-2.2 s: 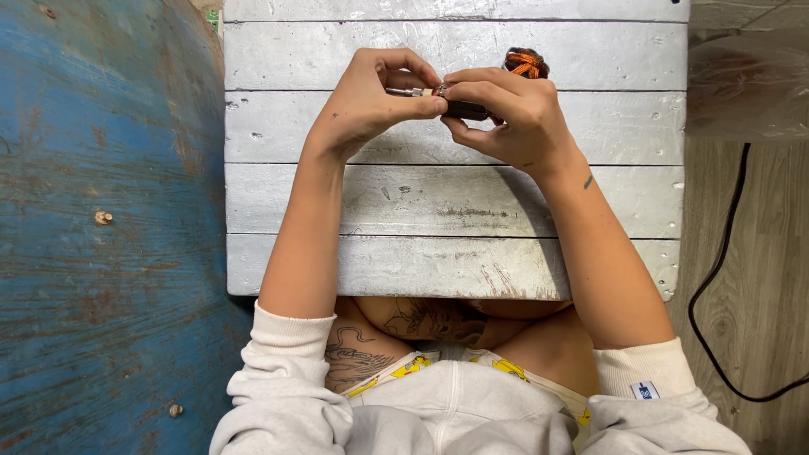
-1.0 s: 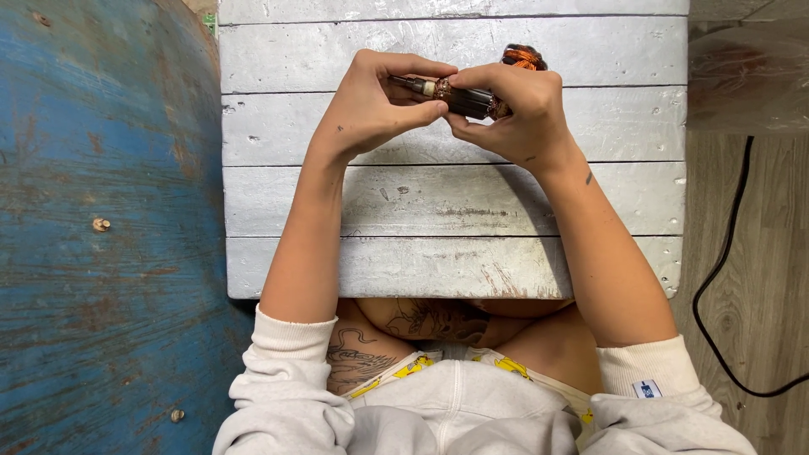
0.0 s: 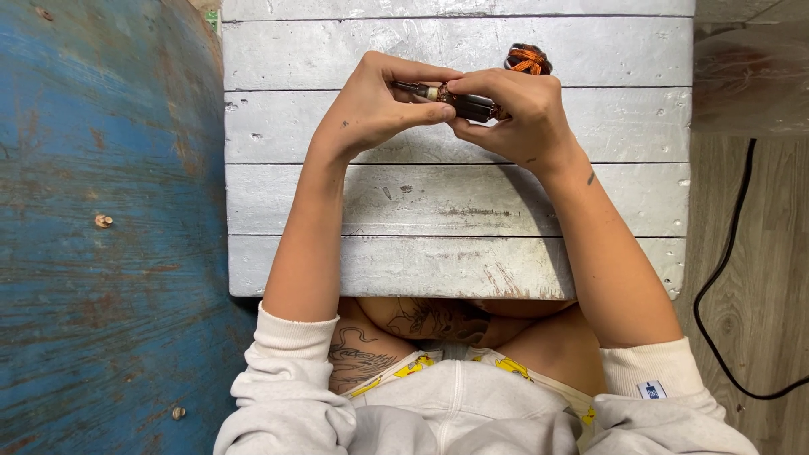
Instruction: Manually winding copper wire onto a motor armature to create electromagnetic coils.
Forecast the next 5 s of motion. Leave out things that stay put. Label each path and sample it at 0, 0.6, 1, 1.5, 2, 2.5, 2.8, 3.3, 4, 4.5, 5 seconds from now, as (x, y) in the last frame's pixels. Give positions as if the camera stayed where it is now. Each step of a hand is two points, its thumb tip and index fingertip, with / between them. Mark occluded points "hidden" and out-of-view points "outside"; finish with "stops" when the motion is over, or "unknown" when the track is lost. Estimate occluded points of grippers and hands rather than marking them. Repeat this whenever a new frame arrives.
motor armature with copper windings: (469, 105) (473, 103) (473, 103) (478, 102) (472, 75) (470, 43) (453, 25) (456, 86) (474, 108) (455, 36) (445, 15)
left hand: (451, 122)/(458, 78) (451, 119)/(456, 77) (453, 120)/(460, 78) (467, 122)/(471, 80) (460, 96)/(461, 54) (453, 65)/(458, 35) (428, 45)/(449, 26) (440, 96)/(454, 68) (460, 128)/(469, 93) (440, 61)/(440, 20) (438, 41)/(420, 5)
right hand: (449, 107)/(453, 87) (454, 109)/(461, 87) (450, 105)/(458, 94) (453, 108)/(462, 85) (450, 83)/(491, 20) (455, 74)/outside (468, 66)/(478, 63) (492, 81)/(485, 75) (477, 72)/(489, 82) (471, 78)/(457, 51) (458, 87)/(449, 48)

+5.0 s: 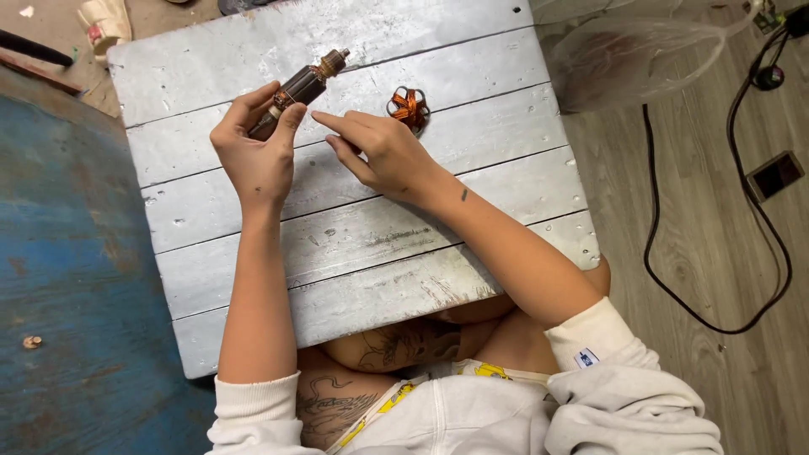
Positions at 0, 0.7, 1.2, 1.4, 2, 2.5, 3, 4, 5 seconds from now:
motor armature with copper windings: (302, 87) (309, 90) (341, 178) (354, 181) (302, 89) (321, 155) (354, 190) (310, 104) (335, 151)
left hand: (303, 108)/(278, 85) (291, 108)/(296, 86) (326, 196)/(335, 162) (341, 196)/(342, 169) (304, 112)/(277, 86) (314, 176)/(313, 137) (338, 199)/(343, 172) (293, 123)/(302, 95) (322, 164)/(320, 137)
right hand: (333, 140)/(312, 113) (336, 129)/(321, 119) (347, 151)/(355, 145) (348, 140)/(363, 139) (339, 140)/(313, 109) (349, 149)/(357, 143) (357, 163)/(376, 166) (353, 122)/(344, 116) (350, 141)/(371, 147)

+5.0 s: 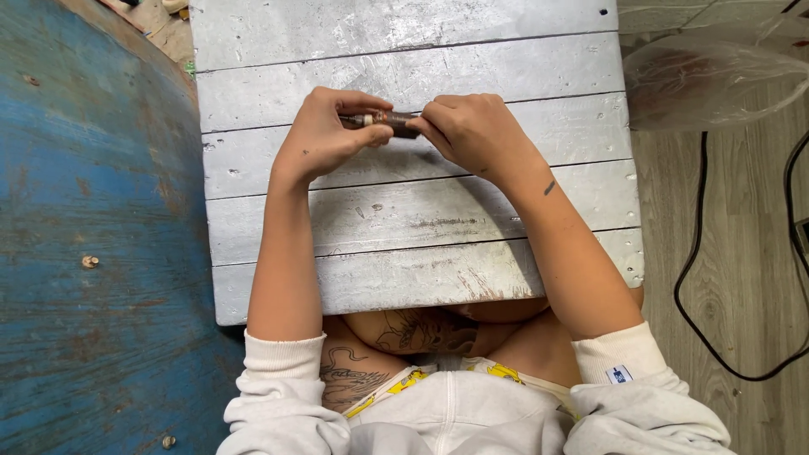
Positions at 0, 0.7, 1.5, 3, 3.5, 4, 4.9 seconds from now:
motor armature with copper windings: (399, 124) (389, 70) (351, 45) (409, 86) (404, 71) (402, 82) (414, 94)
left hand: (385, 135)/(387, 108) (375, 88)/(376, 60) (335, 66)/(342, 46) (403, 102)/(395, 72) (396, 90)/(388, 59) (390, 95)/(392, 68) (403, 108)/(402, 76)
right hand: (416, 116)/(435, 126) (416, 90)/(410, 89) (416, 94)/(411, 100) (432, 93)/(424, 81) (431, 77)/(452, 15) (416, 87)/(434, 18) (425, 115)/(428, 77)

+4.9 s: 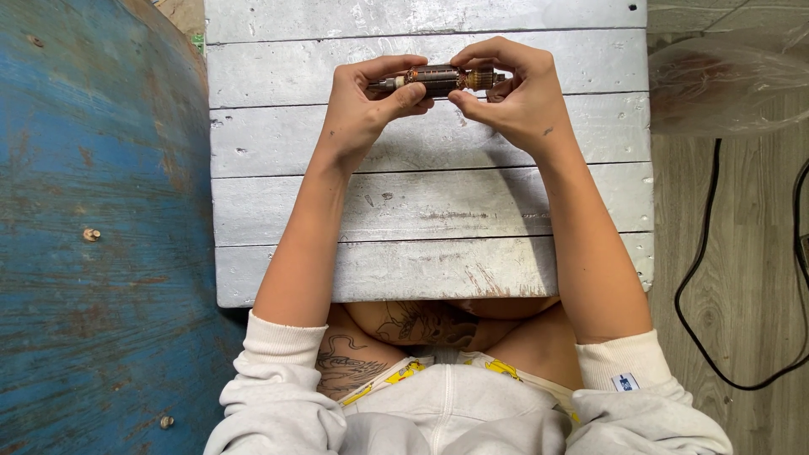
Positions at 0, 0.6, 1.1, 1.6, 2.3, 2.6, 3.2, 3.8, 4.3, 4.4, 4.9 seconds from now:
motor armature with copper windings: (439, 81) (438, 83) (440, 84) (444, 84) (450, 84) stops
left hand: (426, 95)/(427, 61) (427, 96)/(429, 66) (430, 96)/(429, 63) (437, 97)/(435, 67) (442, 100)/(438, 65) (441, 103)/(439, 71) (441, 105)/(429, 67) (426, 110)/(431, 71) (428, 116)/(435, 72) (431, 114)/(435, 75) (435, 114)/(440, 73)
right hand: (448, 103)/(455, 63) (439, 104)/(446, 69) (439, 102)/(445, 67) (441, 102)/(444, 66) (438, 105)/(444, 68) (434, 106)/(439, 73) (435, 106)/(438, 73) (441, 109)/(441, 71) (439, 110)/(442, 73) (441, 112)/(441, 73) (443, 111)/(449, 75)

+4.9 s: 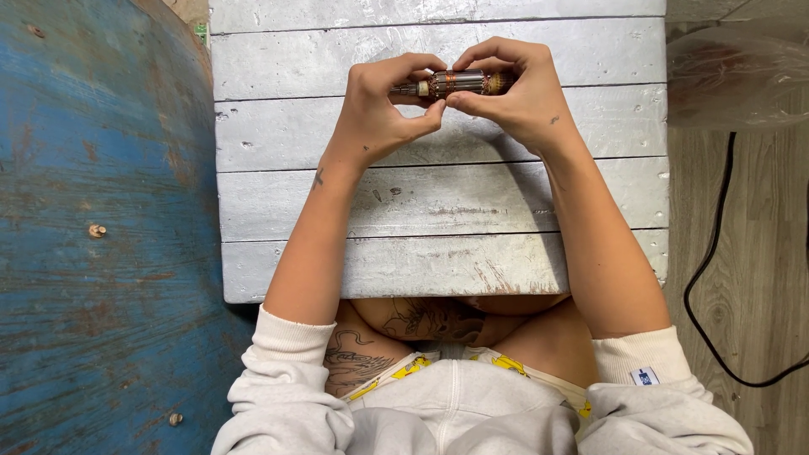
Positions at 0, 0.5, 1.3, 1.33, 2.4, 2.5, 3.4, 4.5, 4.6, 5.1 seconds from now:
motor armature with copper windings: (461, 83) (463, 82) (462, 81) (461, 82) (454, 96) (454, 97) (453, 105) stops
left hand: (443, 108)/(448, 66) (444, 104)/(450, 65) (441, 104)/(447, 60) (442, 104)/(448, 58) (433, 117)/(435, 82) (433, 118)/(435, 83) (433, 124)/(436, 95) stops
right hand: (451, 105)/(458, 68) (454, 109)/(454, 65) (458, 102)/(453, 66) (458, 102)/(453, 66) (443, 121)/(439, 82) (442, 119)/(438, 83) (437, 124)/(445, 90) (433, 118)/(443, 94) (429, 116)/(446, 88) (434, 117)/(443, 96)

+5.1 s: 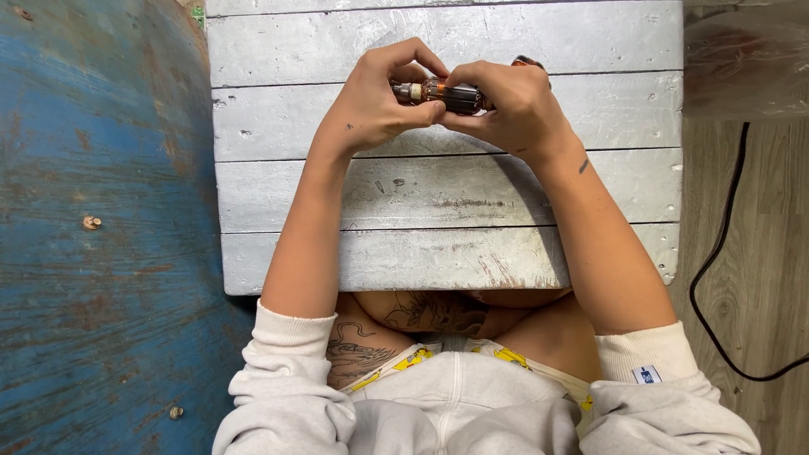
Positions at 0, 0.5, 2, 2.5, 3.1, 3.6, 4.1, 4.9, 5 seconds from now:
motor armature with copper windings: (458, 96) (455, 97) (458, 99) (458, 97) (456, 96) (454, 97) (455, 96) (465, 82) (465, 82)
left hand: (443, 117)/(443, 81) (439, 115)/(440, 79) (443, 107)/(451, 79) (451, 115)/(452, 76) (449, 113)/(452, 80) (441, 113)/(445, 77) (440, 117)/(444, 73) (455, 94)/(461, 61) (458, 92)/(461, 55)
right hand: (440, 105)/(451, 83) (439, 105)/(444, 87) (437, 107)/(447, 93) (434, 102)/(449, 87) (435, 102)/(438, 78) (436, 103)/(441, 85) (438, 103)/(443, 84) (443, 93)/(452, 67) (442, 94)/(450, 66)

